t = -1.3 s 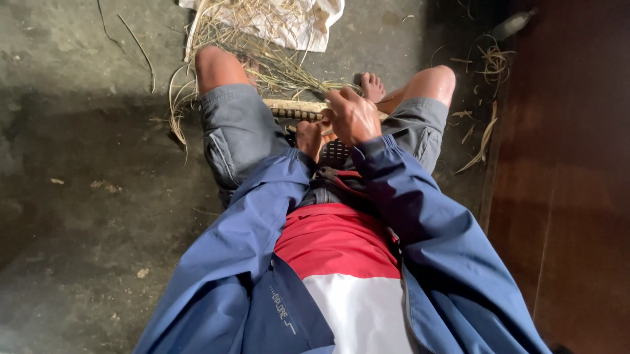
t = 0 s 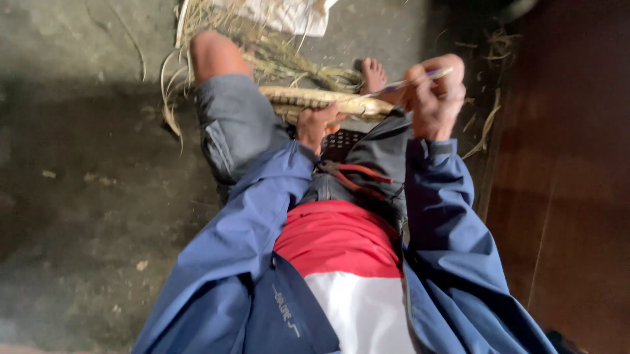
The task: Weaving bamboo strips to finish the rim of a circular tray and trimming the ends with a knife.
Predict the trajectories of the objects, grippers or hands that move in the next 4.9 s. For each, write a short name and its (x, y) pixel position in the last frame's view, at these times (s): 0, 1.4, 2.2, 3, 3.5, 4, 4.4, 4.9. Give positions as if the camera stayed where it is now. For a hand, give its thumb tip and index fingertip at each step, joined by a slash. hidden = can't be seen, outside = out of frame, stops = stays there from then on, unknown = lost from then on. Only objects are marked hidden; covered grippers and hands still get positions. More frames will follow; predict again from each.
small knife with purple and white handle: (413, 81) (355, 148) stops
thin bamboo binding strip: hidden (336, 103) (361, 95) (376, 94) (388, 93) (364, 101) (355, 107) (356, 109)
left hand: (337, 103)/(340, 108) (327, 92)/(333, 106) (330, 95)/(339, 118) (360, 102)/(363, 88) (350, 107)/(352, 106) (347, 107)/(352, 104) (346, 107)/(347, 105) (345, 109)/(347, 107)
right hand: (412, 67)/(423, 76) (350, 147)/(351, 142) (384, 101)/(379, 94) (396, 91)/(396, 91) (443, 82)/(441, 77) (370, 105)/(367, 96) (357, 100)/(358, 94) (356, 100)/(358, 96)

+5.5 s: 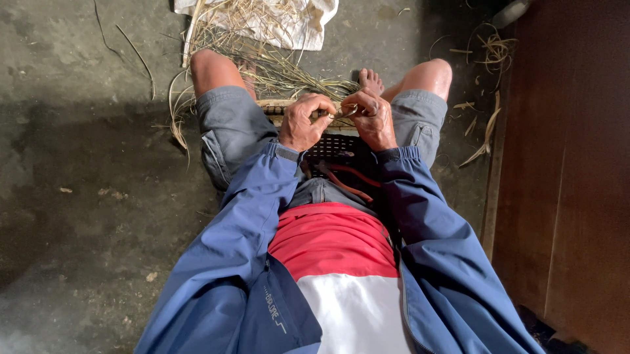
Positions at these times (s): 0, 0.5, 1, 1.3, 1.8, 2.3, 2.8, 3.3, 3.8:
right hand: (341, 107)/(342, 101) (338, 110)/(338, 104) (337, 105)/(339, 98) (334, 102)/(336, 100) (337, 105)/(340, 101) (338, 104)/(338, 99) (354, 108)/(352, 106) (335, 126)/(333, 118) (326, 127)/(325, 126)

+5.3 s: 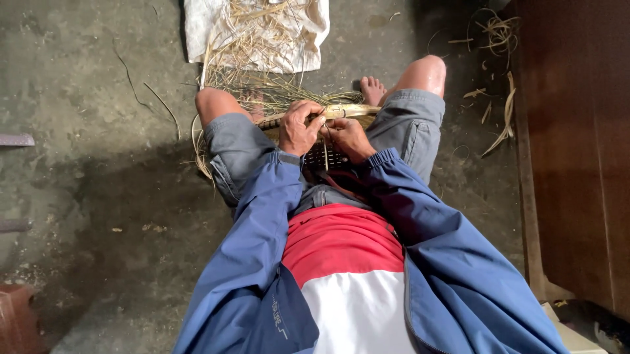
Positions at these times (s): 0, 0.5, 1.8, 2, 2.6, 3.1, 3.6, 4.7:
thin bamboo binding strip: (326, 146) (329, 135) (326, 123) (327, 121) (326, 124) (330, 125) (329, 126) (331, 100)
right hand: (322, 131)/(321, 129) (336, 139)/(331, 136) (328, 130)/(326, 131) (332, 124)/(329, 130) (330, 133)/(328, 134) (331, 135)/(329, 136) (332, 138)/(330, 141) (328, 99)/(338, 79)

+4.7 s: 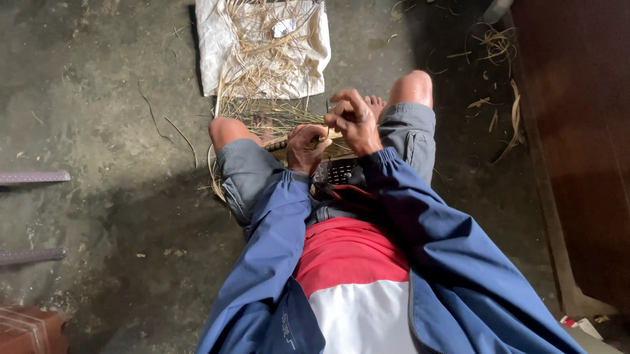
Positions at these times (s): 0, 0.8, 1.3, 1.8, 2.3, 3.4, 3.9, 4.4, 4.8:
thin bamboo binding strip: (328, 120) (334, 129) (332, 131) (332, 134) (332, 136) (327, 147) stops
left hand: (328, 140)/(325, 136) (324, 142)/(323, 144) (324, 143)/(323, 145) (327, 142)/(324, 143) (329, 146)/(326, 137) (315, 153)/(313, 149) (326, 158)/(327, 154) (326, 151)/(321, 158) (323, 149)/(320, 154)
right hand: (324, 119)/(331, 100) (330, 122)/(330, 119) (329, 128)/(328, 122) (329, 129)/(327, 128) (330, 132)/(332, 127) (329, 132)/(332, 129) (331, 129)/(330, 126) (335, 134)/(329, 127) (332, 146)/(334, 143)

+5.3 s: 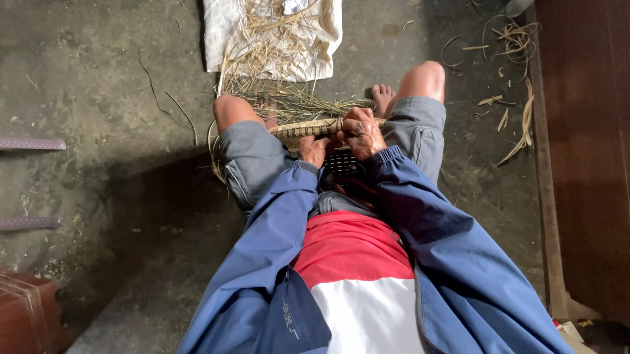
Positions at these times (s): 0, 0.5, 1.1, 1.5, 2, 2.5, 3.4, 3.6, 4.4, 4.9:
thin bamboo binding strip: (333, 140) (332, 139) (334, 139) (333, 140) (330, 139) (337, 145) (336, 133) (337, 132) (332, 122) (336, 119)
left hand: (327, 140)/(321, 149) (329, 135)/(315, 151) (333, 144)/(326, 150) (330, 146)/(330, 149) (326, 135)/(315, 150) (340, 174)/(337, 169) (329, 137)/(328, 133) (327, 133)/(325, 130) (316, 115)/(320, 123) (325, 113)/(333, 118)
right hand: (338, 134)/(346, 135) (338, 137)/(349, 138) (339, 135)/(343, 133) (339, 132)/(347, 133) (336, 132)/(345, 135) (338, 142)/(338, 134) (341, 131)/(342, 124) (343, 130)/(342, 124) (345, 125)/(343, 119) (344, 123)/(343, 118)

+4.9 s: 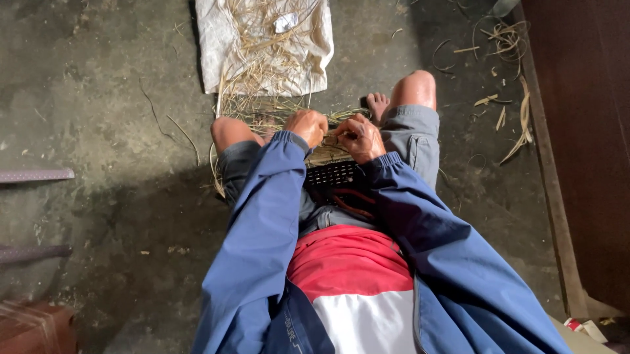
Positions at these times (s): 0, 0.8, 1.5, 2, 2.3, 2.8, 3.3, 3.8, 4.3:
round woven bamboo tray: (325, 148) (323, 148) (319, 148) (317, 149) (316, 149) (313, 150) (308, 148) (303, 147) (302, 147)
left hand: (319, 129)/(328, 134) (321, 130)/(326, 137) (319, 146)/(321, 133) (329, 142)/(326, 133) (328, 141)/(325, 133) (328, 144)/(328, 136) (324, 143)/(325, 137) (320, 142)/(315, 133) (316, 140)/(316, 132)
right hand: (338, 138)/(337, 133) (335, 143)/(336, 135) (339, 140)/(340, 138) (349, 128)/(349, 127) (334, 130)/(334, 124) (330, 128)/(328, 129) (324, 127)/(323, 133) (318, 133)/(324, 134) (321, 126)/(319, 127)

